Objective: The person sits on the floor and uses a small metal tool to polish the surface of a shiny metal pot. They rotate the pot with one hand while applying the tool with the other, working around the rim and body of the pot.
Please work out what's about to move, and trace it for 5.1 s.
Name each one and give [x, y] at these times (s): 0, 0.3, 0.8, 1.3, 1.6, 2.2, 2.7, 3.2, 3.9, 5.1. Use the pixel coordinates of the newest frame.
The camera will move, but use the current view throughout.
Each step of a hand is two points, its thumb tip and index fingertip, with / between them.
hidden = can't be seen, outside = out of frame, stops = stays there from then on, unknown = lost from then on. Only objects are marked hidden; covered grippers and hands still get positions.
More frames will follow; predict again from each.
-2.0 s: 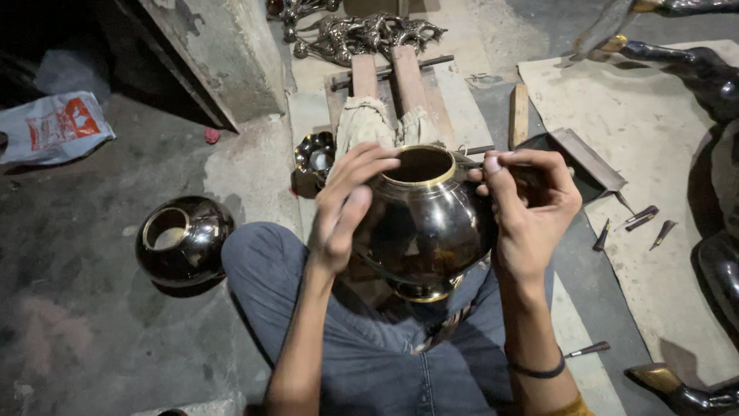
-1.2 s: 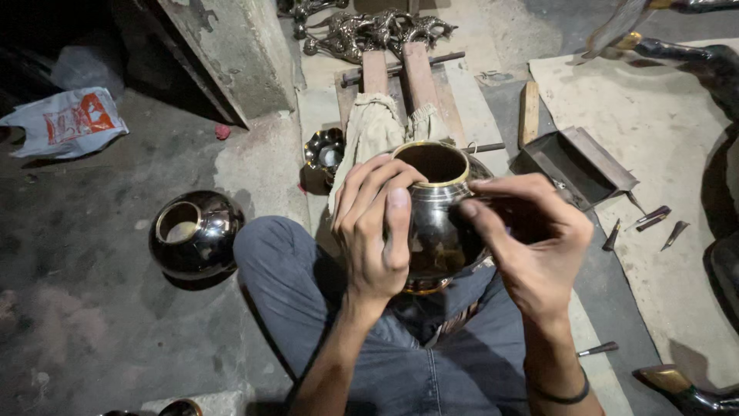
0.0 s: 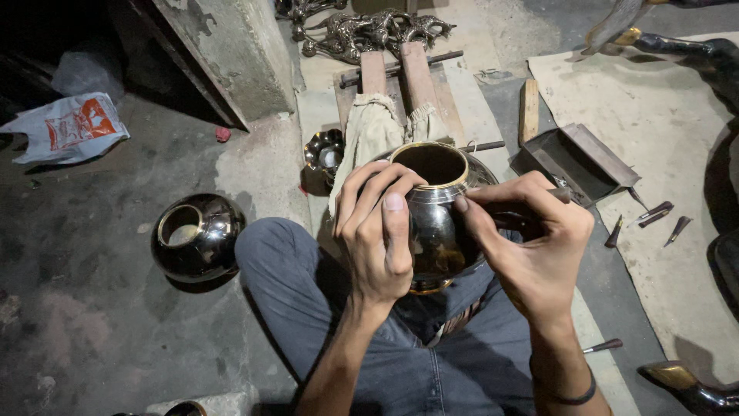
shiny black footed pot with gold rim: [432, 217] [432, 218] [431, 216] [431, 214] [432, 209] [428, 187] [428, 187] [428, 186] [428, 187] [433, 190]
thin metal hand tool: [512, 196] [511, 200] [510, 198] [510, 197] [514, 188] [510, 153] [500, 135] [502, 137] [503, 144] [504, 142]
left hand: [393, 196]/[417, 182] [393, 196]/[417, 181] [393, 191]/[416, 179] [394, 187]/[416, 176] [394, 178]/[414, 167] [400, 139]/[416, 121] [401, 141]/[411, 127] [400, 138]/[410, 124] [402, 137]/[410, 124] [397, 144]/[405, 128]
right hand: [465, 203]/[473, 191] [465, 214]/[473, 198] [463, 207]/[471, 194] [465, 207]/[474, 193] [470, 198]/[480, 186] [469, 156]/[478, 147] [461, 137]/[468, 128] [461, 142]/[471, 138] [464, 151]/[472, 146] [463, 149]/[470, 137]

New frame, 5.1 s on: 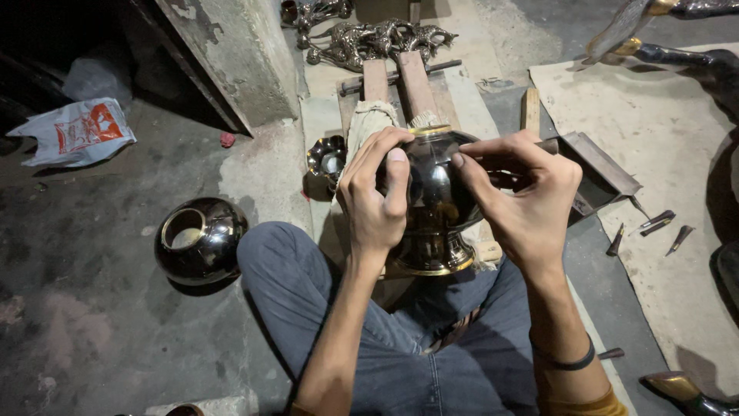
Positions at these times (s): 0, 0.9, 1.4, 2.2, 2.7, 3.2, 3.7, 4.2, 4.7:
shiny black footed pot with gold rim: [432, 196] [433, 195] [433, 195] [435, 193] [435, 193] [436, 193] [431, 194] [434, 173] [434, 172]
thin metal hand tool: [502, 150] [506, 160] [506, 167] [507, 188] [506, 199] [518, 194] [511, 195] [511, 140] [509, 152]
left hand: [397, 151]/[405, 136] [396, 149]/[404, 134] [396, 149]/[404, 134] [395, 148]/[404, 135] [394, 150]/[403, 133] [394, 150]/[402, 135] [389, 177]/[404, 141] [393, 135]/[397, 113] [393, 126]/[400, 106]
right hand: [462, 156]/[469, 145] [462, 169]/[469, 158] [463, 174]/[472, 163] [464, 190]/[473, 180] [459, 201]/[472, 193] [479, 189]/[486, 188] [478, 198]/[487, 194] [480, 142]/[491, 129] [466, 156]/[473, 141]

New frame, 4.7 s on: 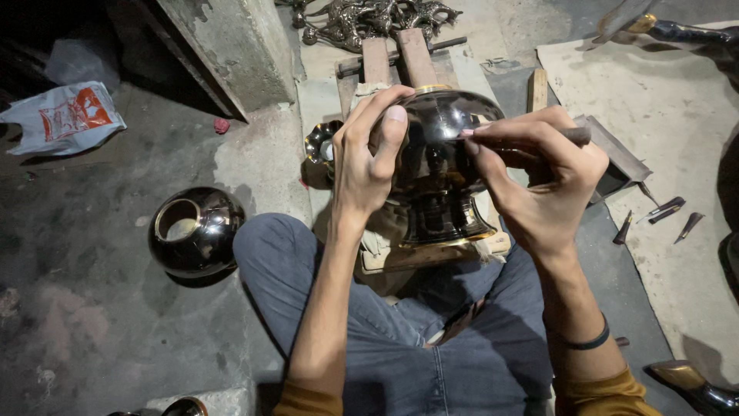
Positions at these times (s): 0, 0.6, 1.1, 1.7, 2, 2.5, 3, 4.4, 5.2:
shiny black footed pot with gold rim: [441, 159] [439, 159] [439, 155] [439, 153] [439, 148] [440, 146] [439, 143] [438, 137] [441, 189]
thin metal hand tool: [524, 138] [522, 130] [522, 128] [519, 137] [517, 141] [516, 145] [514, 150] [503, 168] [493, 76]
left hand: [398, 110]/[405, 88] [397, 112]/[405, 93] [394, 103]/[404, 86] [394, 101]/[402, 86] [391, 96]/[403, 84] [391, 90]/[404, 80] [387, 88]/[401, 81] [381, 78]/[396, 72] [389, 152]/[403, 119]
right hand: [476, 143]/[485, 126] [478, 144]/[484, 132] [475, 142]/[481, 126] [474, 150]/[478, 135] [471, 152]/[476, 137] [475, 160]/[481, 143] [469, 160]/[473, 142] [464, 174]/[461, 164] [463, 76]/[469, 53]

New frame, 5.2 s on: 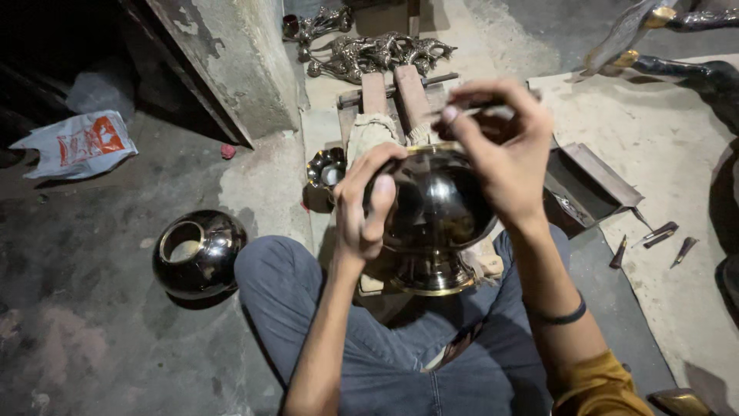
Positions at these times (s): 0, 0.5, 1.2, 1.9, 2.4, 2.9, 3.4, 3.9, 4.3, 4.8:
shiny black footed pot with gold rim: [434, 214] [427, 213] [441, 226] [439, 233] [444, 235] [439, 235] stops
thin metal hand tool: [479, 110] [502, 134] [514, 144] [517, 206] [536, 199] [517, 195] [514, 192] [513, 191] [513, 192] [513, 199]
left hand: [384, 178]/[398, 147] [361, 159]/[397, 145] [402, 186]/[417, 163] [401, 206]/[412, 180] [424, 213]/[430, 185] [411, 216]/[420, 187] [409, 217]/[417, 188] [406, 213]/[415, 187] [406, 211]/[416, 184] [401, 215]/[412, 187]
right hand: [452, 110]/[457, 89] [467, 140]/[475, 126] [509, 141]/[517, 130] [479, 211]/[489, 193] [493, 202]/[504, 189] [475, 203]/[482, 190] [472, 207]/[479, 192] [471, 208]/[477, 193] [473, 209]/[477, 195] [469, 216]/[477, 202]

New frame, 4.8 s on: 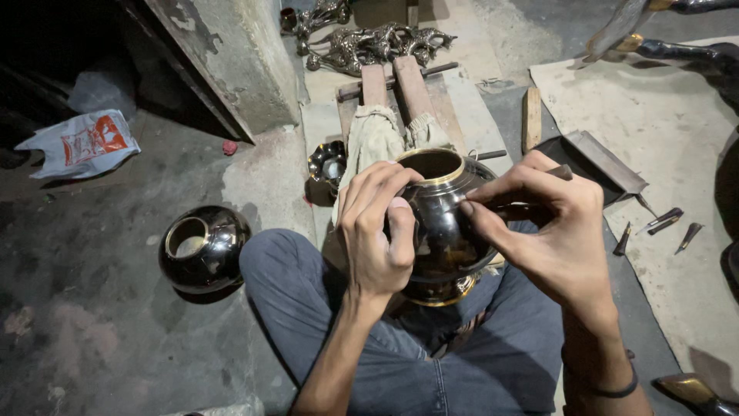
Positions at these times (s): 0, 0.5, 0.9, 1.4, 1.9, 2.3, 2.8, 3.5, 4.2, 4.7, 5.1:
shiny black footed pot with gold rim: [438, 225] [438, 224] [437, 222] [431, 205] stops
thin metal hand tool: [514, 187] [516, 189] [514, 188] [526, 178] [540, 168] [551, 160] [500, 143] [493, 144] [497, 152] [499, 158] [500, 167]
left hand: [402, 205]/[413, 177] [402, 202]/[414, 174] [399, 196]/[412, 171] [381, 161]/[396, 146] [386, 157]/[401, 143] stops

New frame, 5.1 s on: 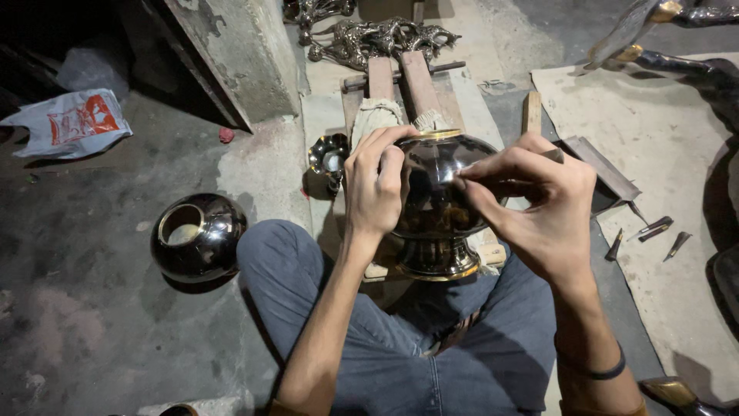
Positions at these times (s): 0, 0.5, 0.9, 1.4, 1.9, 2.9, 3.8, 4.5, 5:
thin metal hand tool: [508, 166] [508, 178] [523, 160] [523, 147] [524, 154] [516, 181] [513, 195] [511, 212] [506, 228]
left hand: [396, 151]/[412, 138] [394, 149]/[410, 136] [379, 164]/[408, 133] [354, 133]/[411, 124] [420, 187]/[434, 148] [417, 170]/[423, 140] [413, 168]/[421, 140] stops
right hand: [468, 178]/[472, 164] [471, 189]/[476, 172] [484, 157]/[492, 156] [508, 146]/[516, 139] [499, 156]/[508, 147] [470, 184]/[479, 170] [470, 197]/[479, 185] [465, 210]/[477, 200] [465, 224]/[477, 215]

